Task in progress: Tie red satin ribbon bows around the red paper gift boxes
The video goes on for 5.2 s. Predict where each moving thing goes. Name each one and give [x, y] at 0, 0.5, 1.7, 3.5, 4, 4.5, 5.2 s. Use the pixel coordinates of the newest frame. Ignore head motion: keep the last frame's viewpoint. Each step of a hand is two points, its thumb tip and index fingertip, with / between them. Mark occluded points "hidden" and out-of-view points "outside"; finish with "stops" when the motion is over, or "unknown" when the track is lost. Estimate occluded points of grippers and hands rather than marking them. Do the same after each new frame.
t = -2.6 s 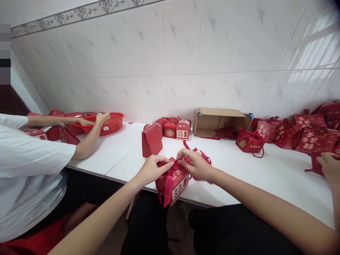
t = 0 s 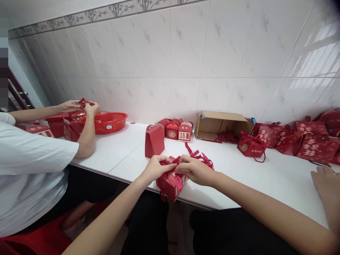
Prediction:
red gift box with cream label and cord handles: [172, 181] [172, 182] [250, 149] stops
red satin ribbon bow: [175, 167] [177, 167] [177, 168] [252, 141] stops
long red satin ribbon: hidden hidden hidden hidden hidden [173, 158] [136, 177]
red satin ribbon strip: hidden hidden hidden hidden hidden [191, 150] [207, 129]
bunch of loose red ribbons: [201, 159] [201, 159] [201, 159] [200, 167] [200, 172] [200, 167] [196, 170]
left hand: [177, 165]/[174, 167] [179, 166]/[174, 167] [170, 164]/[172, 154] [160, 183]/[164, 180] [183, 172]/[180, 173] [167, 153]/[166, 154] [127, 157]/[130, 152]
right hand: [179, 172]/[175, 175] [183, 159]/[179, 157] [193, 146]/[190, 153] [196, 179]/[197, 175] [183, 156]/[183, 158] [189, 167]/[183, 157] [216, 123]/[215, 123]

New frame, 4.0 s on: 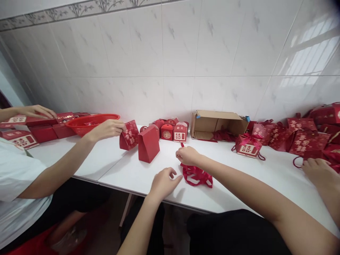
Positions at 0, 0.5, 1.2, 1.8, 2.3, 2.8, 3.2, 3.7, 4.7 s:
long red satin ribbon: hidden [168, 161] [125, 186] [156, 177] [172, 172] [164, 173] [173, 159] [180, 153] [166, 169]
red satin ribbon strip: hidden [186, 150] [201, 130] [187, 142] [178, 150] [181, 151] stops
plain red tapered gift box: [149, 144] [149, 144] [149, 144] [149, 144] [149, 144] [149, 144] [149, 144] [149, 144] [134, 147]
red floral tapered gift box: [129, 135] [129, 135] [129, 135] [129, 135] [129, 135] [129, 135] [129, 135] [129, 135] [120, 137]
left hand: [179, 176]/[176, 176] [161, 156]/[160, 157] [115, 164]/[117, 158] unknown
right hand: [179, 158]/[178, 160] [185, 169]/[179, 159] [211, 123]/[211, 123] unknown

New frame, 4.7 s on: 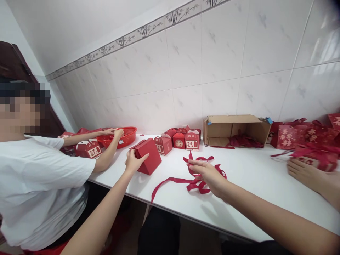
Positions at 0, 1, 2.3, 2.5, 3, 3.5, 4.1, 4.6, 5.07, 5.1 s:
red gift box with rounded flaps: [164, 145] [174, 152] [169, 182] [168, 182] [168, 181] [170, 181] [169, 182] [170, 183] [171, 186] [172, 186]
long red satin ribbon: [178, 180] [190, 179] [188, 177] [188, 177] [188, 177] [188, 175] [185, 175] [186, 171] [184, 165] [186, 165]
left hand: [147, 153]/[138, 151] [174, 152]/[168, 150] [178, 185]/[182, 173] [179, 184]/[183, 179] [179, 185]/[183, 187] [178, 184]/[185, 182] [181, 181]/[181, 177] [183, 182]/[185, 168] [171, 175]/[170, 161] [169, 174]/[169, 161]
right hand: [189, 165]/[187, 161] [203, 148]/[200, 154] [189, 167]/[192, 178] [190, 168]/[191, 178] [189, 165]/[188, 175] [189, 165]/[188, 176] [183, 170]/[183, 179] [186, 170]/[188, 166] [187, 166]/[186, 170] [188, 165]/[186, 170]

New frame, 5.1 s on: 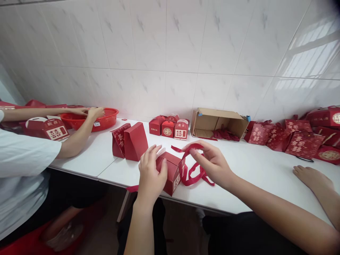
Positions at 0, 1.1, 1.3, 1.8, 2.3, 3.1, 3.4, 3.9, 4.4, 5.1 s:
red gift box with rounded flaps: [170, 172] [179, 176] [181, 177] [185, 180] [185, 180] [185, 179] [185, 179] [181, 175] [181, 175] [184, 177]
long red satin ribbon: [189, 150] [186, 160] [184, 161] [186, 164] [184, 164] [161, 165] [187, 162] [180, 157] [180, 156] [180, 159]
left hand: [164, 160]/[164, 147] [167, 158]/[162, 155] [170, 159]/[165, 155] [176, 165]/[171, 155] [174, 157]/[175, 156] [130, 157]/[129, 156] [175, 159]/[174, 166] [157, 153]/[156, 161] [152, 156]/[143, 169] [144, 168]/[135, 163]
right hand: [192, 150]/[188, 155] [186, 155]/[188, 165] [185, 158]/[186, 166] [185, 159]/[183, 166] [185, 161]/[186, 169] [204, 153]/[202, 156] [206, 179]/[203, 178] [205, 147]/[208, 153] [207, 147]/[221, 152] [215, 145]/[230, 153]

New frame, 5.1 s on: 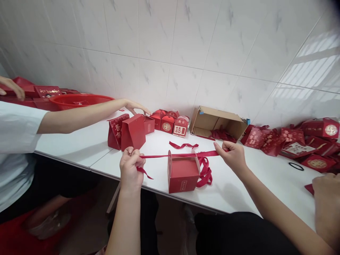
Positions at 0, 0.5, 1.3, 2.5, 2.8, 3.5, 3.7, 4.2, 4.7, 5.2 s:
red gift box with rounded flaps: [183, 174] [185, 178] [186, 179] [184, 177] [188, 176] [191, 178] [191, 178] [191, 178] [202, 190] [196, 199]
long red satin ribbon: [181, 155] [181, 158] [187, 161] [166, 170] [177, 160] [183, 157] [185, 157] [185, 158] [189, 154] [184, 152]
left hand: [142, 161]/[133, 155] [148, 159]/[135, 157] [167, 171]/[156, 167] [160, 176]/[147, 175] [158, 167]/[145, 165] [162, 172]/[159, 162] [153, 166]/[152, 165] [147, 152]/[150, 149] [181, 108]/[177, 110] [188, 96]/[181, 96]
right hand: [217, 144]/[231, 153] [219, 150]/[229, 153] [206, 165]/[207, 168] [208, 164]/[208, 167] [206, 158]/[209, 155] [208, 149]/[198, 155] [217, 142]/[209, 143] [232, 137]/[226, 137] [243, 112]/[232, 115] [231, 102]/[221, 109]

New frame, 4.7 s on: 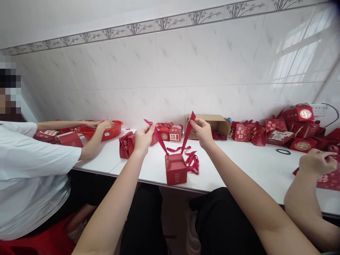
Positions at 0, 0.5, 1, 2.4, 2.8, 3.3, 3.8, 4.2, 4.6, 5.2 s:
red gift box with rounded flaps: [176, 170] [167, 171] [167, 173] [167, 173] [167, 173] [171, 171] [170, 170] [172, 170] [174, 169] [176, 169]
long red satin ribbon: [166, 149] [160, 148] [160, 145] [160, 142] [162, 140] [172, 159] [172, 160] [173, 160] [175, 161] [178, 162]
left hand: [156, 124]/[156, 125] [156, 118]/[156, 118] [157, 120]/[156, 120] [167, 132]/[164, 128] [164, 130]/[164, 122] [133, 157]/[141, 151] [165, 161]/[162, 159] [170, 164]/[166, 159] [172, 164]/[167, 160] [172, 164]/[164, 169]
right hand: [191, 120]/[191, 122] [179, 117]/[180, 120] [180, 115]/[182, 118] [169, 134]/[166, 135] [170, 135]/[166, 133] [206, 162]/[209, 166] [178, 154]/[182, 156] [174, 167]/[172, 159] [175, 168]/[175, 164] [182, 151]/[187, 160]

